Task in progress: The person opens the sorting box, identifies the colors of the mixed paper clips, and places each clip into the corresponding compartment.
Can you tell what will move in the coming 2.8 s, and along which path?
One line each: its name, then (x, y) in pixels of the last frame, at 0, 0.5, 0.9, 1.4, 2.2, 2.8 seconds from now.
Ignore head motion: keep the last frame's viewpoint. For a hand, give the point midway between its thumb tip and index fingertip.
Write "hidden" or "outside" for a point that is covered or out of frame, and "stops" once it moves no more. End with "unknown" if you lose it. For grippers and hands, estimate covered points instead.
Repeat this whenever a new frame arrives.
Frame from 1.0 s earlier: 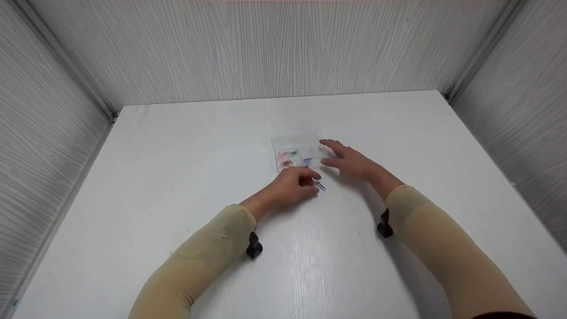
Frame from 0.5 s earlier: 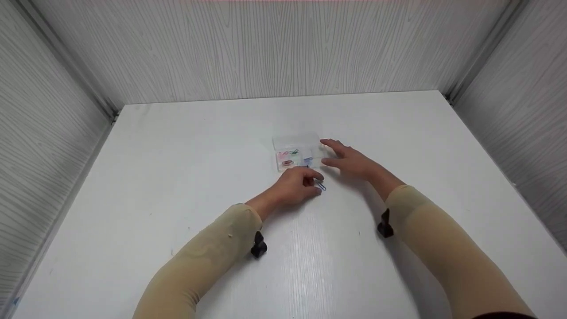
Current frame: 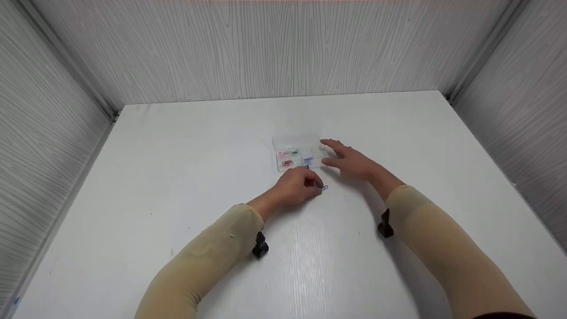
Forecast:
blue paper clip: (323, 188) (324, 192) (322, 190) (316, 170) (313, 154) hidden
left hand: (317, 185) (316, 186) (314, 184) (310, 166) (305, 150) (298, 146)

